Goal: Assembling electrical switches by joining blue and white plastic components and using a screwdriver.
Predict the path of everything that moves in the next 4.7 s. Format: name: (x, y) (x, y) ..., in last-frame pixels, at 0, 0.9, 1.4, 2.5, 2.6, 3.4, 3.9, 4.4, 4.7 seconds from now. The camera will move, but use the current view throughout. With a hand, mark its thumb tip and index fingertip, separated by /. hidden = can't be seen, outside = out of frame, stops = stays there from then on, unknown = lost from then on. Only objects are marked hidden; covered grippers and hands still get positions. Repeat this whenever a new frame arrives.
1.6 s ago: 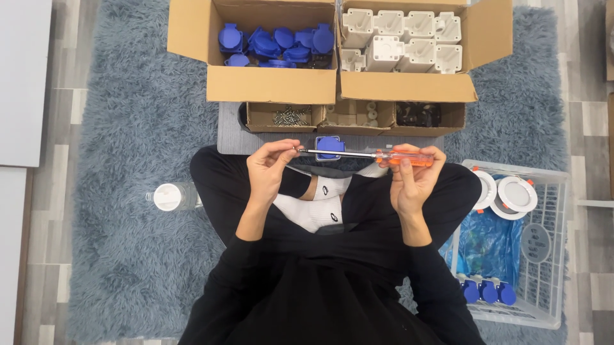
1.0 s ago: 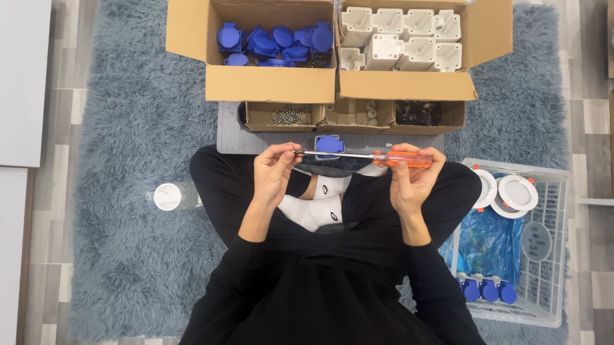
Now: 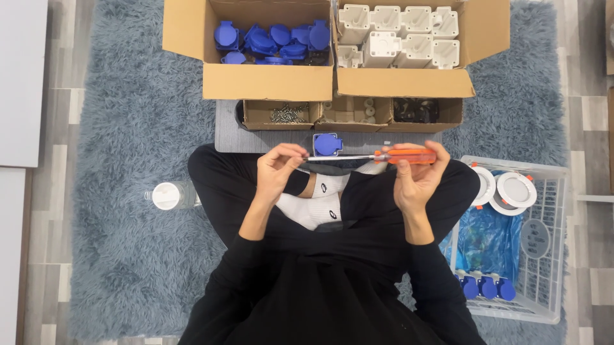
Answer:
orange-handled screwdriver: (384, 156) (308, 155) (283, 131) (299, 135) (299, 136) (310, 137) (312, 140) stops
small metal screw: (304, 158) (308, 153) (311, 149) (318, 151) (318, 152) hidden hidden hidden hidden
left hand: (303, 156)/(302, 154) (316, 162)/(305, 135) (292, 137)/(261, 106) (307, 143)/(286, 113) (306, 143)/(289, 113) (315, 147)/(319, 120) (320, 147)/(321, 121) (324, 152)/(322, 121) (315, 144)/(326, 124)
right hand: (399, 158)/(429, 143) (341, 159)/(347, 132) (326, 156)/(333, 138) (325, 158)/(332, 140) stops

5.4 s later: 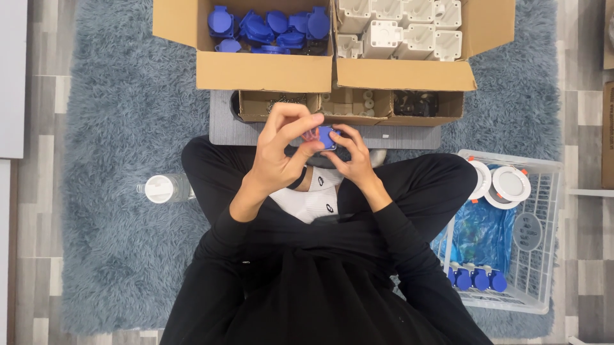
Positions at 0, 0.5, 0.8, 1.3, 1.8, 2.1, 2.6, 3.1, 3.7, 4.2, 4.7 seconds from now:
left hand: (322, 142)/(324, 114) (314, 137)/(324, 116) (325, 146)/(322, 114) (327, 145)/(327, 120) (325, 144)/(325, 120) (320, 146)/(327, 118) (317, 145)/(331, 126) (328, 153)/(336, 134) (327, 150)/(330, 128) (319, 145)/(328, 123) (315, 142)/(331, 121)

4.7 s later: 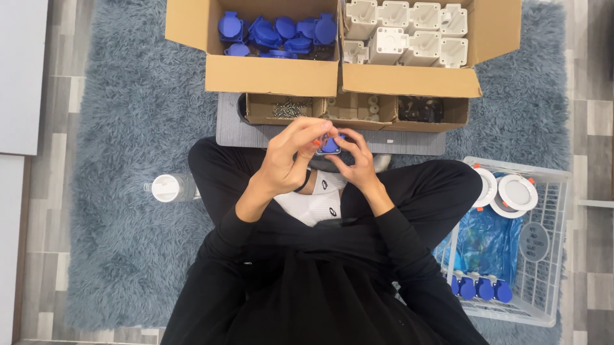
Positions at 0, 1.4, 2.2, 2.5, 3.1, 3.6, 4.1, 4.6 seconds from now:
orange-handled screwdriver: (320, 142) (320, 143) (320, 143) (322, 140) (324, 142) (324, 142) (312, 133) (248, 107)
left hand: (320, 142)/(335, 122) (319, 144)/(333, 125) (319, 144)/(335, 123) (328, 148)/(334, 124) (321, 142)/(337, 125) (327, 147)/(336, 125) (323, 133)/(322, 110) (256, 104)/(222, 93)

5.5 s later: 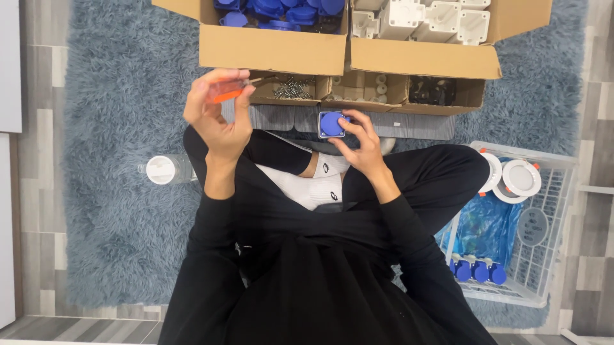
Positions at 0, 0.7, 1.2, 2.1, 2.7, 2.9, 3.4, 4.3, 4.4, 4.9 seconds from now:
orange-handled screwdriver: (240, 87) (257, 141) (262, 144) (264, 144) (264, 144) (264, 144) (262, 144) (251, 138) (238, 134) (243, 108)
small metal screw: hidden (340, 140) (343, 146) (344, 148) (345, 149) (345, 150) (346, 152) (338, 154) (326, 147) (309, 118)
left hand: (248, 81)/(202, 75) (266, 143)/(180, 121) (272, 147)/(191, 120) (273, 147)/(194, 119) (273, 146)/(195, 119) (273, 146)/(196, 119) (270, 146)/(191, 118) (258, 140)/(174, 113) (246, 137)/(158, 113) (256, 108)/(176, 83)
right hand: (329, 136)/(338, 118) (355, 144)/(338, 133) (346, 149)/(340, 140) (345, 152)/(345, 143) (346, 152)/(347, 144) (346, 153)/(348, 145) (346, 154)/(349, 149) (325, 157)/(334, 138) (328, 151)/(333, 135) (315, 135)/(317, 135)

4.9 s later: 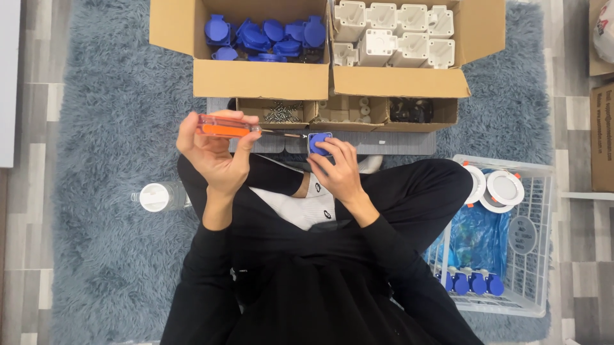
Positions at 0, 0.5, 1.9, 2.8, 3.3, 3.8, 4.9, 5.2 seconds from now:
orange-handled screwdriver: (245, 129) (256, 121) (313, 116) (316, 116) (316, 116) (316, 116) (312, 115) (310, 113)
left hand: (255, 129)/(185, 108) (268, 123)/(214, 96) (314, 112)/(328, 88) (316, 114)/(331, 88) (315, 113)/(331, 90) (316, 115)/(329, 90) (319, 123)/(322, 91) (319, 119)/(322, 87)

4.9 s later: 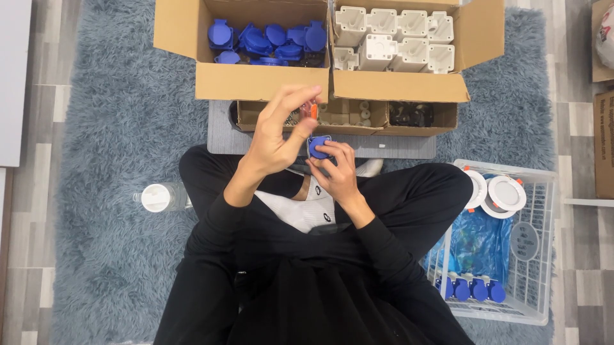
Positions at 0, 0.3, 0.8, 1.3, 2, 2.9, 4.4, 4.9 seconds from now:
left hand: (317, 121)/(321, 89) (318, 117)/(320, 86) (320, 120)/(323, 88) (324, 122)/(321, 92) (306, 117)/(323, 93) (320, 124)/(319, 97) stops

